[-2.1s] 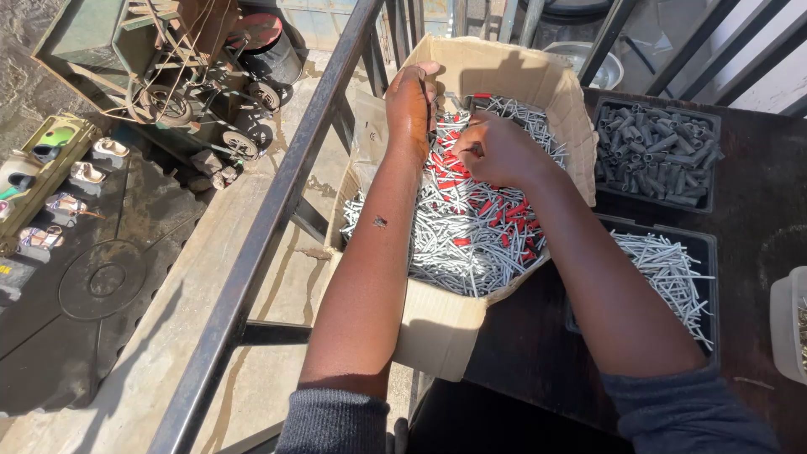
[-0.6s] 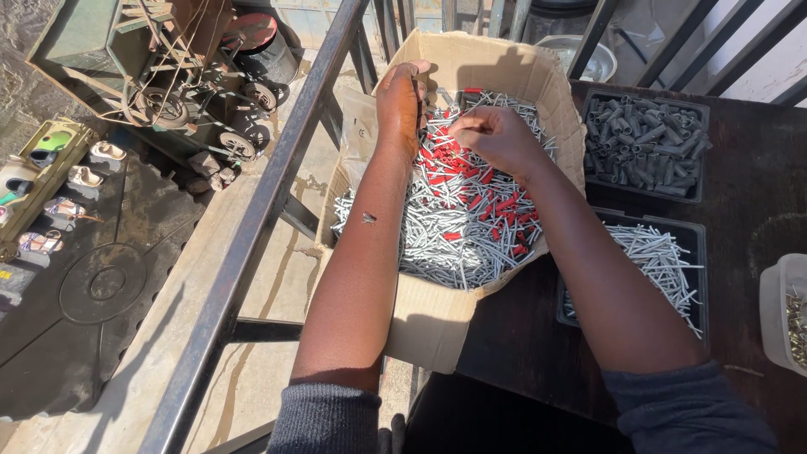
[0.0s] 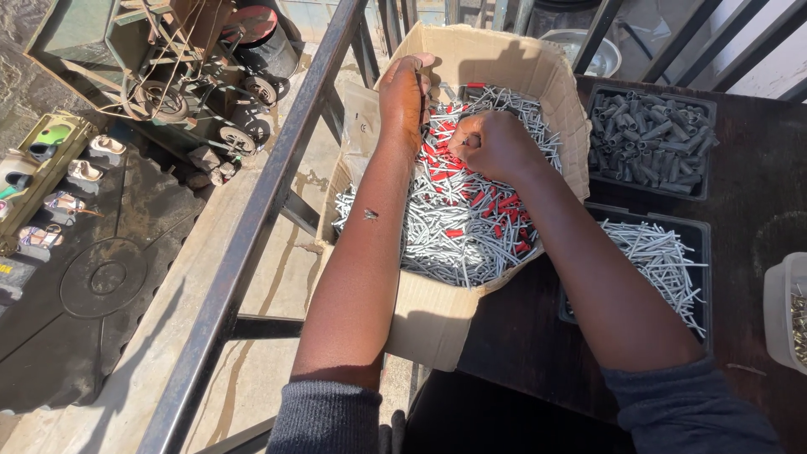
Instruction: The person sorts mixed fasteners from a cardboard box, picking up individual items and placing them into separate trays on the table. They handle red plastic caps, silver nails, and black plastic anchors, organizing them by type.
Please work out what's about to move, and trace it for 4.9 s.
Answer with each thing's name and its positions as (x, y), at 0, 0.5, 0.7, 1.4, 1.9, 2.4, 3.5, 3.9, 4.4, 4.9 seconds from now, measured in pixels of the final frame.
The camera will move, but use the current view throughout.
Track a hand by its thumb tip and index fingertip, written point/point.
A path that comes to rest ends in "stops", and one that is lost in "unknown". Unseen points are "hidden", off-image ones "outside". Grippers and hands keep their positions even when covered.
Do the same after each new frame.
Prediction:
right hand: (464, 151)/(449, 152) (489, 109)/(481, 105) (442, 138)/(438, 134) (440, 139)/(449, 116) (439, 148)/(433, 137) (443, 143)/(434, 141) (504, 90)/(510, 106) (466, 121)/(468, 119) (435, 142)/(435, 143) (444, 119)/(450, 123)

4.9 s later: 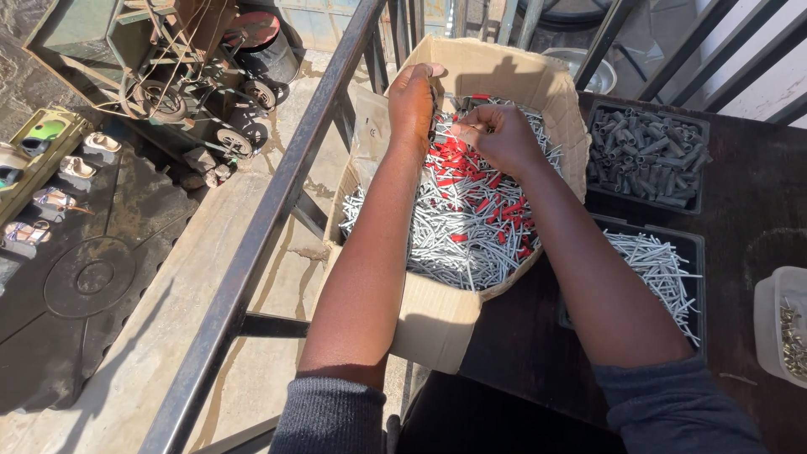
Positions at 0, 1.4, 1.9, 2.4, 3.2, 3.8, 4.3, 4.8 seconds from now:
small brass screw: hidden (480, 121) (798, 205) (801, 310) hidden hidden hidden hidden
left hand: (431, 70)/(444, 68) (434, 71)/(448, 71) (446, 72)/(452, 76) (449, 85)/(453, 83) (460, 83)/(465, 85) (454, 44)/(469, 51) (452, 80)/(455, 79) (445, 107)/(448, 104)
right hand: (453, 128)/(458, 133) (485, 137)/(471, 127) outside outside/(797, 319) (724, 197)/(713, 192) (745, 207)/(731, 201) (477, 105)/(478, 105) (475, 112)/(475, 113)

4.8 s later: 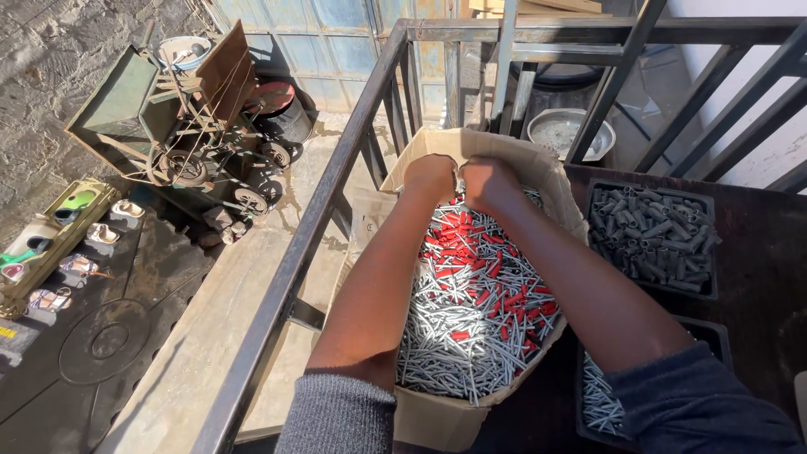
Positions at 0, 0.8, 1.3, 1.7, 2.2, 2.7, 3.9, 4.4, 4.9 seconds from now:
first bunch of gray wall anchors: hidden (446, 162) (515, 195) (531, 208) (539, 218) (537, 220) hidden hidden hidden
left hand: (445, 188)/(448, 184) (449, 169)/(444, 175) (506, 193)/(507, 193) (511, 221)/(513, 218) (520, 218)/(519, 210) (522, 199)/(513, 198) (493, 201)/(502, 200) (465, 180)/(479, 180) (459, 159)/(490, 185)
right hand: (475, 190)/(475, 190) (470, 178)/(475, 175) (531, 204)/(527, 188) (521, 217)/(529, 198) (530, 206)/(534, 215) (529, 208)/(526, 204) (660, 240)/(664, 207) outside (731, 183)/(723, 184)

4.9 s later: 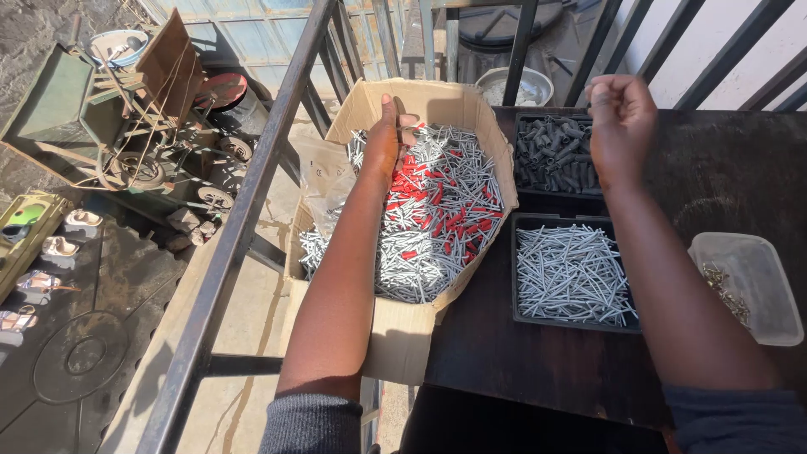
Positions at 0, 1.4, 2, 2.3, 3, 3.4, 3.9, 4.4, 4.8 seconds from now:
second bunch of gray wall anchors: hidden (332, 122) (332, 123) (335, 123) (355, 124) (416, 145) (438, 161) (430, 155) (412, 149)
left hand: (384, 95)/(418, 121) (288, 98)/(321, 92) (286, 96)/(320, 92) (287, 94)/(322, 91) (347, 95)/(357, 95) (430, 145)/(434, 139) (444, 177)/(458, 164) (436, 134)/(445, 145) (430, 128)/(431, 124)
right hand: (600, 86)/(595, 88) (365, 139)/(363, 135) (354, 148)/(349, 132) (360, 136)/(355, 136) (394, 128)/(396, 125) (441, 156)/(440, 152) (454, 163)/(447, 148) (457, 160)/(451, 142) (455, 176)/(447, 169)

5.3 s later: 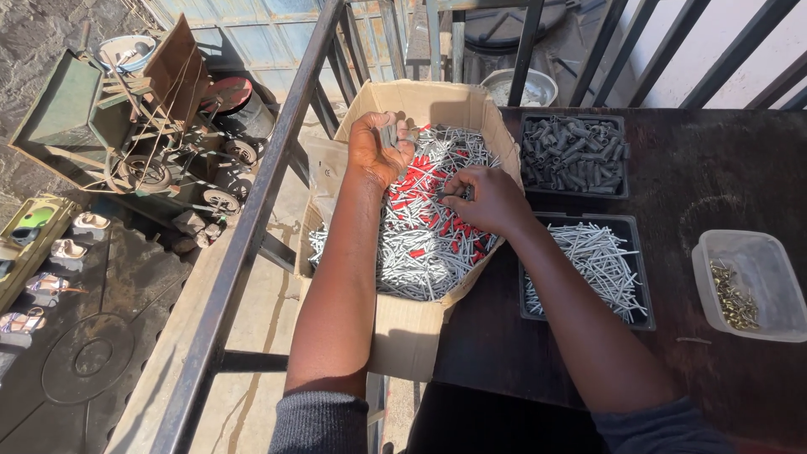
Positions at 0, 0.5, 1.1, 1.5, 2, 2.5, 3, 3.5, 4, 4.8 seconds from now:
second bunch of gray wall anchors: (388, 134) (439, 161) (435, 154) (384, 124) (362, 127) (403, 138) (383, 137) (399, 141) (416, 145) (412, 137)
left hand: (392, 118)/(393, 116) (455, 133)/(460, 144) (452, 119)/(452, 140) (382, 99)/(390, 100) (359, 108)/(364, 106) (402, 115)/(416, 116) (383, 114)/(385, 112) (406, 156)/(400, 149) (415, 124)/(427, 128) (407, 116)/(418, 123)
right hand: (449, 198)/(448, 189) (469, 159)/(468, 147) (473, 146)/(474, 137) (450, 127)/(441, 122) (421, 151)/(414, 139) (420, 121)/(415, 109) (433, 155)/(427, 146) (448, 132)/(445, 127) (430, 120)/(421, 113) (438, 104)/(430, 105)

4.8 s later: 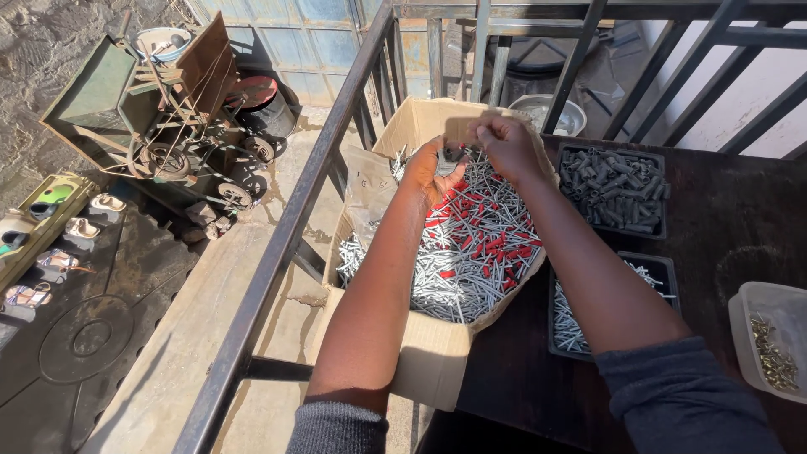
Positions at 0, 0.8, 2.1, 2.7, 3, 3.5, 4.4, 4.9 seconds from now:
second bunch of gray wall anchors: (448, 156) (448, 158) (628, 166) hidden hidden hidden hidden hidden
left hand: (445, 135)/(455, 143) (445, 130)/(457, 136) (628, 173)/(640, 158) (649, 156)/(639, 131) (575, 137)/(571, 129) (582, 138)/(570, 144) (594, 124)/(582, 140) (601, 134)/(573, 147)
right hand: (480, 128)/(471, 128) (461, 142)/(463, 137) (646, 161)/(637, 156) (650, 163)/(642, 160) (655, 162)/(643, 159) (664, 160)/(651, 153) (798, 190)/(750, 184) outside/(802, 288)

